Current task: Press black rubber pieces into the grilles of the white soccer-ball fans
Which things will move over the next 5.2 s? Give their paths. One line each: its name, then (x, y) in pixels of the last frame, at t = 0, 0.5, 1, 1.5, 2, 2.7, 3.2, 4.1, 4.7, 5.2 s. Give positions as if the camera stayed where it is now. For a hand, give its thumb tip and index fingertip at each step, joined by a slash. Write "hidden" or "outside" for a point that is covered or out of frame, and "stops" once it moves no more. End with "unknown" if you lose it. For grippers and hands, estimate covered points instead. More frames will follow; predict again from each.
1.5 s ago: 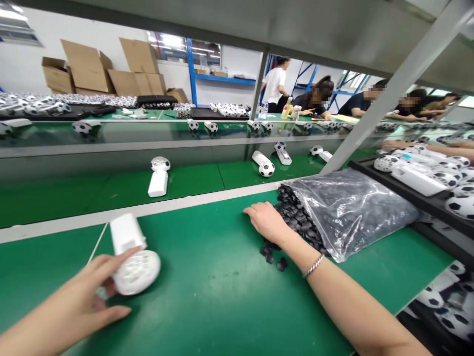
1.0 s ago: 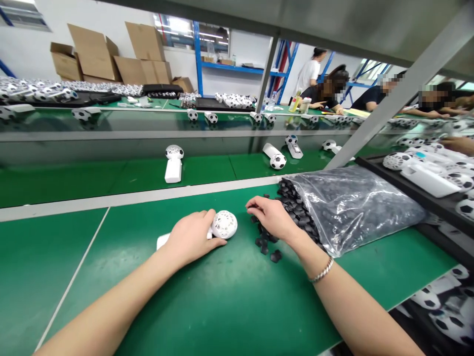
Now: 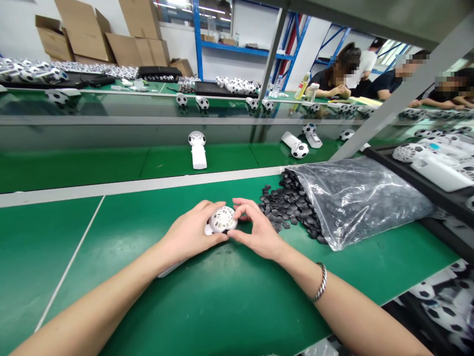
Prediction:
white soccer-ball handheld fan: (209, 228) (212, 233) (208, 218) (209, 216) (202, 213) (208, 213) (209, 211) (207, 212) (208, 210) (213, 210)
black rubber piece: (225, 231) (229, 237) (215, 229) (212, 229) (202, 225) (208, 225) (209, 223) (208, 223) (207, 223) hidden
black rubber piece: hidden hidden (249, 213) (249, 214) (233, 215) (237, 225) (243, 216) (229, 226) (220, 228) (217, 233)
left hand: (226, 234)/(227, 205) (222, 240)/(223, 213) (204, 223)/(229, 211) (202, 219)/(226, 210) (195, 216)/(218, 208) (199, 215)/(222, 206) (201, 216)/(224, 205) (217, 235)/(224, 205) (224, 231)/(224, 207) (228, 243)/(230, 208)
right hand: (231, 234)/(235, 221) (250, 206)/(250, 203) (255, 209)/(254, 206) (253, 216)/(252, 217) (235, 219)/(231, 210) (243, 224)/(237, 229) (235, 221)/(240, 218) (232, 227)/(227, 225) (222, 231)/(226, 211) (253, 216)/(253, 208)

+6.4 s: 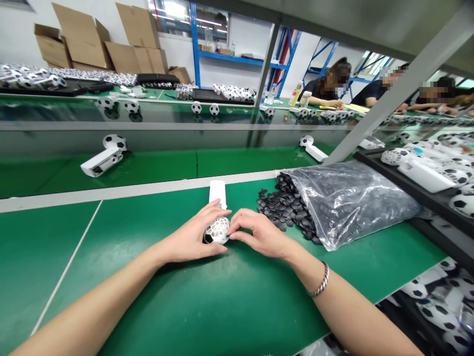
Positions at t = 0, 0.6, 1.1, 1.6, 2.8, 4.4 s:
black rubber piece: (228, 235) (225, 236) (223, 235) (210, 233) (205, 233) hidden
black rubber piece: hidden hidden hidden hidden (235, 218) (222, 232)
left hand: (225, 248)/(233, 214) (222, 240)/(233, 210) (228, 242)/(225, 214) (222, 237)/(227, 214) (217, 238)/(226, 215) (223, 235)/(228, 218)
right hand: (232, 237)/(229, 238) (225, 238)/(230, 225) (244, 213)/(248, 207) (253, 220)/(254, 218) (238, 220)/(228, 216) (225, 230)/(229, 229)

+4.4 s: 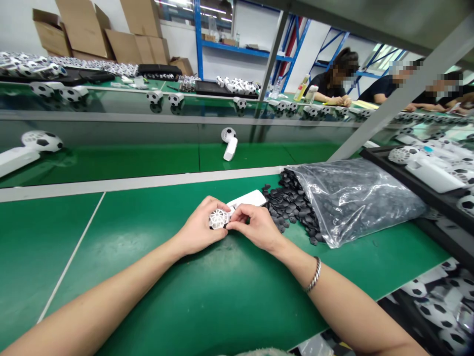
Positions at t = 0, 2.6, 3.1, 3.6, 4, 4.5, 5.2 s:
white soccer-ball handheld fan: (230, 212) (108, 140) stops
left hand: (226, 230)/(231, 213) (179, 162)/(158, 164) (242, 230)/(232, 248) (227, 223)/(233, 214) (222, 229)/(235, 216) (226, 237)/(241, 218) (223, 240)/(240, 219)
right hand: (228, 225)/(232, 225) (234, 228)/(256, 233) (236, 244)/(244, 246) (231, 241)/(245, 243) (228, 244)/(245, 243) (234, 245)/(244, 249) (234, 246)/(243, 253)

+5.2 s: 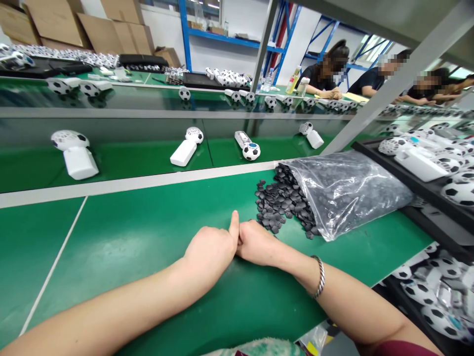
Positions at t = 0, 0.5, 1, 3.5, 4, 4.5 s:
right hand: (231, 245)/(240, 252) (232, 245)/(243, 250) (233, 244)/(244, 247) (237, 201)/(239, 200) unknown

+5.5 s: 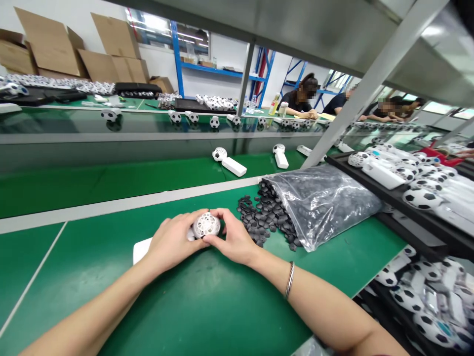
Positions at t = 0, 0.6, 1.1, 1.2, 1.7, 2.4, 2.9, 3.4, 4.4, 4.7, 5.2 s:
white soccer-ball handheld fan: (191, 233) (192, 233) (192, 230) (192, 230) (192, 229) (195, 222) (202, 222) (203, 223) (203, 220) (205, 220) (211, 220)
black rubber piece: (205, 237) (205, 239) (200, 241) (200, 240) (195, 240) (193, 234) hidden hidden hidden hidden hidden
black rubber piece: hidden (234, 217) (221, 223) (220, 227) (212, 237) (207, 236) (202, 242) (201, 244) (200, 243) (201, 243) hidden
black rubber piece: hidden hidden hidden hidden hidden hidden (232, 223) (223, 228) (214, 239) (215, 241) (198, 240)
left hand: (211, 238)/(209, 212) (197, 235)/(207, 215) (191, 235)/(210, 215) (191, 236)/(210, 215) (216, 243)/(210, 218) (208, 241)/(208, 217) (210, 249)/(216, 220) (213, 251)/(217, 222) (217, 244)/(215, 224) (216, 245)/(218, 226) (206, 248)/(214, 221)
right hand: (206, 239)/(210, 215) (233, 219)/(234, 218) (225, 225)/(220, 223) (224, 228)/(219, 227) (215, 238)/(217, 226) (239, 212)/(240, 215) (232, 223)/(232, 221) (226, 229)/(222, 226) (215, 238)/(219, 236) (218, 230)/(223, 229) (239, 218)/(237, 220)

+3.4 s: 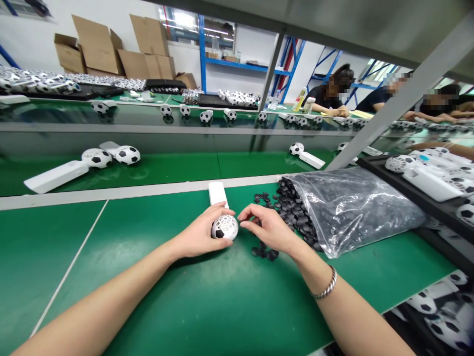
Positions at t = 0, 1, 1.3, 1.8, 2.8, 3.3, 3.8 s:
white soccer-ball handheld fan: (221, 215) (221, 212) (223, 211) (229, 213) (231, 218) stops
black rubber piece: (241, 222) (232, 231) (233, 232) (216, 230) (210, 227) stops
black rubber piece: hidden hidden hidden hidden (234, 225) (231, 228) (225, 232)
left hand: (230, 242)/(235, 215) (234, 236)/(233, 217) (233, 237)/(236, 219) (224, 238)/(232, 214) (219, 234)/(230, 212) (220, 235)/(232, 213) (229, 236)/(232, 213)
right hand: (244, 222)/(241, 219) (233, 230)/(237, 228) (236, 223)/(241, 222) (256, 214)/(254, 216) (237, 229)/(229, 224) (235, 230)/(227, 227) (228, 231)/(225, 233)

